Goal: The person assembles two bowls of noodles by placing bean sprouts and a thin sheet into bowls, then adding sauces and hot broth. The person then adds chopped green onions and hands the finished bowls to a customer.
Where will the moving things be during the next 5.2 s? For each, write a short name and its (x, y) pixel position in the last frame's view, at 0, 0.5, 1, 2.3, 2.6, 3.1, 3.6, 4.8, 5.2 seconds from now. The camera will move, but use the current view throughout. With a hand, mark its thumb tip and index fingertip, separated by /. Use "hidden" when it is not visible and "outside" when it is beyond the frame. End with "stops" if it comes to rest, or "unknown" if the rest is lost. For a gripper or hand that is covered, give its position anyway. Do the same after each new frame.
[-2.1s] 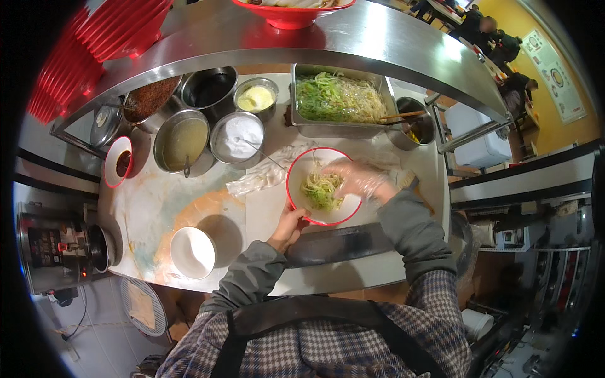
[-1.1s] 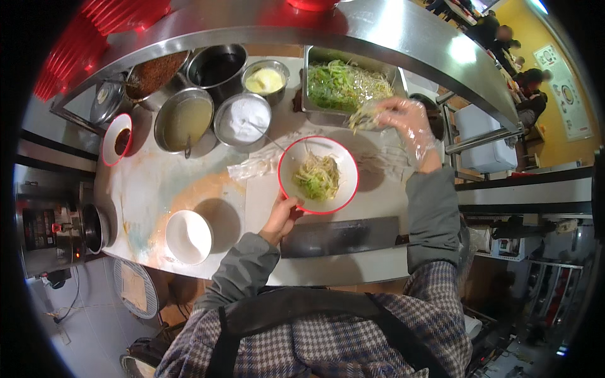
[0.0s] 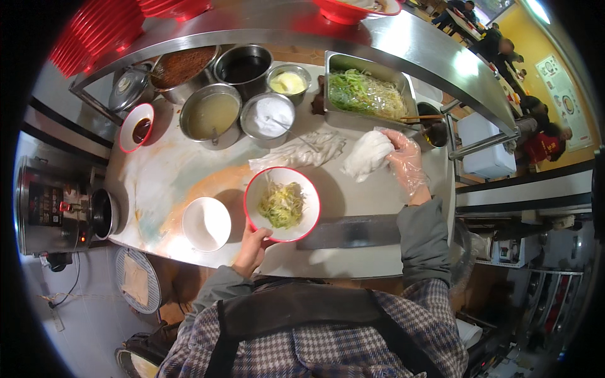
red-rimmed bowl: (282, 204) (278, 201) (260, 189) (242, 183) (242, 183) (247, 179) (258, 146) (172, 183) (175, 174)
bunch of white noodle strips: (367, 155) (230, 209) (217, 177) (232, 166) (234, 167) (240, 161) (253, 121) (132, 186) (122, 181)
long thin metal spoon: (285, 129) (285, 129) (285, 129) (283, 122) (283, 122) (309, 101) (302, 82) (241, 122) (241, 122)
steel ladle: (215, 136) (215, 136) (215, 136) (215, 136) (215, 136) (215, 136) (215, 136) (220, 119) (216, 112)
left hand: (269, 231)/(263, 210) (258, 230)/(256, 208) (248, 221)/(248, 203) (233, 216)/(230, 200) (233, 217)/(230, 202) (235, 212)/(234, 197) (243, 181)/(245, 163) (167, 218)/(165, 199) (166, 204)/(166, 185)
right hand: (383, 153)/(379, 132) (290, 189)/(282, 173) (283, 186)/(278, 175) (321, 126)/(317, 124) (319, 123)/(317, 123) (348, 117)/(345, 114) (330, 81)/(329, 82) (218, 115)/(221, 113) (251, 99)/(250, 105)

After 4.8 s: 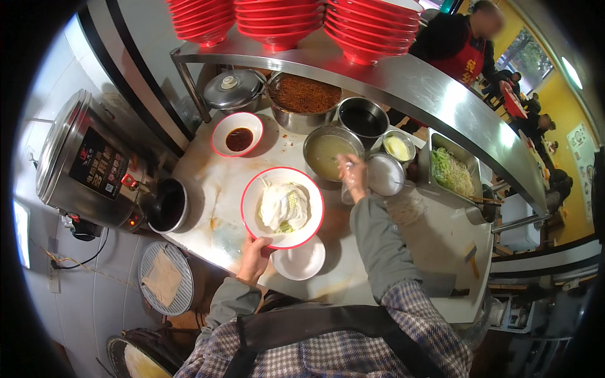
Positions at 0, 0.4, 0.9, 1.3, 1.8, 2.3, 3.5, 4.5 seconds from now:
red-rimmed bowl: (282, 208) (284, 200) (293, 188) (294, 183) (292, 177) (269, 181) (274, 161) (279, 146)
bunch of white noodle strips: (283, 205) (286, 198) (295, 186) (297, 181) (294, 174) (271, 178) (275, 159) (279, 145)
steel ladle: (346, 164) (354, 159) (343, 154) (371, 129) (356, 144) (335, 176) stops
long chili oil ladle: (264, 83) (264, 83) (264, 83) (264, 83) (264, 83) (264, 83) (308, 102) (307, 124)
left hand: (269, 241)/(265, 220) (267, 226)/(267, 206) (276, 213)/(274, 195) (276, 209)/(276, 196) (276, 204)/(274, 188) (257, 210)/(254, 194) (262, 186)/(259, 172) (270, 170)/(264, 155)
right hand: (338, 158)/(339, 157) (384, 158)/(379, 162) (373, 176)/(370, 169) (385, 132)/(382, 132) (390, 159)/(386, 154) (339, 156)/(325, 139) (341, 99)/(337, 100) (343, 151)/(340, 147)

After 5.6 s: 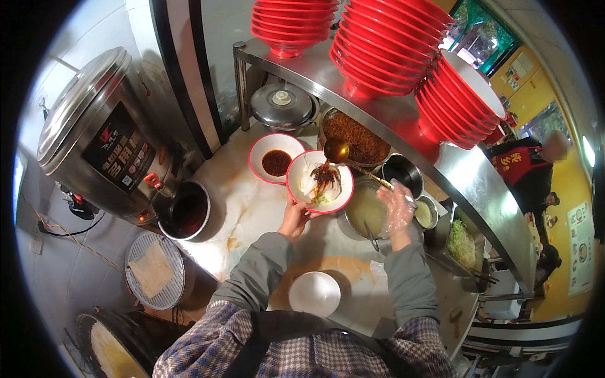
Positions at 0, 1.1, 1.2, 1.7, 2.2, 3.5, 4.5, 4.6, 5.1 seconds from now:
red-rimmed bowl: (320, 182) (190, 225) (189, 223) (192, 218) (194, 210) (194, 224) (501, 195) (502, 195) (505, 200)
bunch of white noodle strips: (321, 181) (189, 223) (190, 221) (191, 217) (192, 210) (192, 224) (507, 193) (506, 194) (509, 199)
bunch of white noodle strips: (378, 270) hidden hidden hidden hidden hidden (378, 259) (376, 257) (400, 283)
long chili oil ladle: (364, 172) (376, 161) stops
red tap handle: (152, 181) (152, 181) (153, 179) (161, 190) (161, 186) (153, 181) stops
left hand: (307, 205)/(302, 186) (204, 252)/(192, 240) (203, 250)/(191, 239) (204, 245)/(191, 232) (205, 237)/(189, 221) (200, 254)/(187, 236) (495, 189)/(490, 180) (497, 190)/(492, 183) (353, 274)/(358, 275)
right hand: (395, 189)/(391, 186) (166, 195)/(166, 191) (163, 177)/(163, 172) (175, 191)/(166, 188) (171, 187)/(166, 183) (180, 196)/(165, 180) (395, 274)/(402, 251) (396, 270)/(398, 255) (404, 287)/(409, 272)

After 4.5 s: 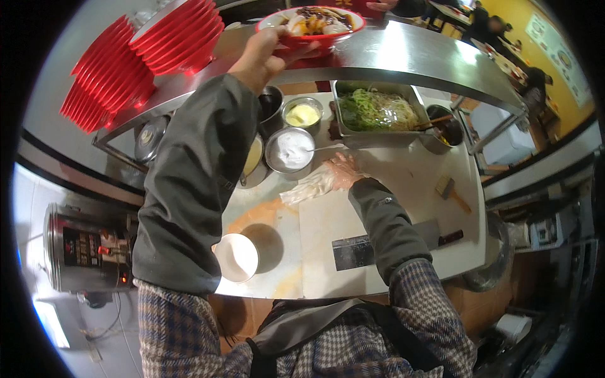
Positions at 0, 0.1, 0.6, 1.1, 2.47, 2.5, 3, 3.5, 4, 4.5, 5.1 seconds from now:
red-rimmed bowl with dark sauce: (167, 177) (167, 177) (167, 177) (171, 177) (137, 257) (137, 258) (137, 265) (140, 260) (155, 257) (236, 233) (334, 222)
bunch of white noodle strips: (312, 186) (310, 185) (321, 198) (175, 183) (144, 253) (144, 255) (143, 263) (145, 258) (158, 255) (238, 233) (331, 220)
left hand: (286, 33)/(290, 31) (292, 32)/(295, 31) (224, 222)/(240, 219) (181, 193)/(178, 186) (154, 272)/(147, 265) (154, 274)/(147, 267) (156, 280)/(149, 275) (158, 280)/(150, 271) (163, 281)/(159, 272) (232, 274)/(229, 260) (318, 259)/(313, 237)
right hand: (336, 189)/(327, 163) (335, 184)/(328, 169) (325, 198)/(322, 180) (182, 175)/(183, 155) (113, 248)/(111, 249) (114, 247)/(112, 249) (115, 246)/(111, 248) (115, 248)/(113, 248) (189, 273)/(179, 264) (375, 129)/(375, 116) (400, 104)/(398, 101)

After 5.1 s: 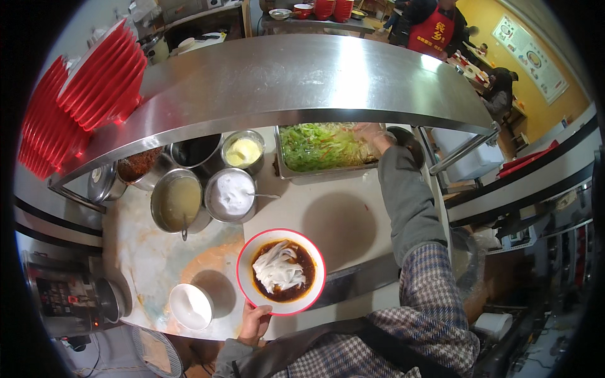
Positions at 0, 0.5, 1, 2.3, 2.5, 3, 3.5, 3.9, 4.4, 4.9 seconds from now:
red-rimmed bowl with dark sauce: (281, 271) (289, 259) (301, 237) (314, 229) (312, 232) (275, 105) (248, 49) (245, 49) hidden hidden
bunch of white noodle strips: (279, 267) (285, 255) (299, 234) (301, 226) (297, 229) hidden hidden hidden hidden hidden
handful of green vegetables and sprouts: (360, 135) (359, 141) (361, 131) (315, 225) (312, 229) (277, 102) (251, 45) (247, 43) hidden hidden
large cleaver: (364, 278) (364, 278) (364, 278) (364, 278) (364, 278) (364, 278) (364, 278) (389, 276) (413, 301) (423, 255)
left hand: (269, 308)/(263, 285) (274, 296)/(269, 275) (284, 271)/(279, 247) (296, 260)/(292, 238) (292, 267)/(291, 244) (219, 168)/(237, 152) (225, 64)/(234, 65) (388, 280)/(391, 271) (403, 306)/(413, 299) (397, 263)/(413, 257)
right hand: (353, 129)/(351, 126) (350, 147)/(354, 135) (352, 131)/(356, 116) (310, 205)/(301, 197) (349, 232)/(337, 223) (386, 251)/(384, 244) (401, 275)/(398, 271) (386, 337)/(386, 330) outside/(405, 375) outside

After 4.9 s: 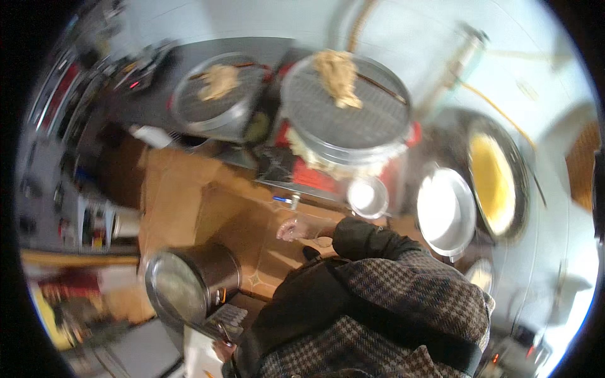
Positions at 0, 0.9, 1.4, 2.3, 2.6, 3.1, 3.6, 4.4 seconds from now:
large cleaver: (214, 352) (231, 364) (241, 371) (241, 371) (241, 371) hidden hidden hidden
small metal scoop pan: (367, 197) (367, 197) (367, 197) (367, 197) (367, 197) (367, 197) (367, 197) (246, 181)
left hand: (236, 343)/(218, 336) (309, 228)/(305, 226) (248, 274)/(247, 269) (202, 256)/(194, 252) (215, 241)/(205, 229) (214, 215)/(214, 216) (314, 224)/(314, 221) (205, 206)/(209, 205)
right hand: (285, 239)/(280, 238) (312, 229)/(309, 206) (250, 271)/(237, 267) (175, 257)/(182, 259) (175, 227)/(181, 228) (232, 177)/(225, 190) (365, 231)/(361, 233) (275, 194)/(275, 197)

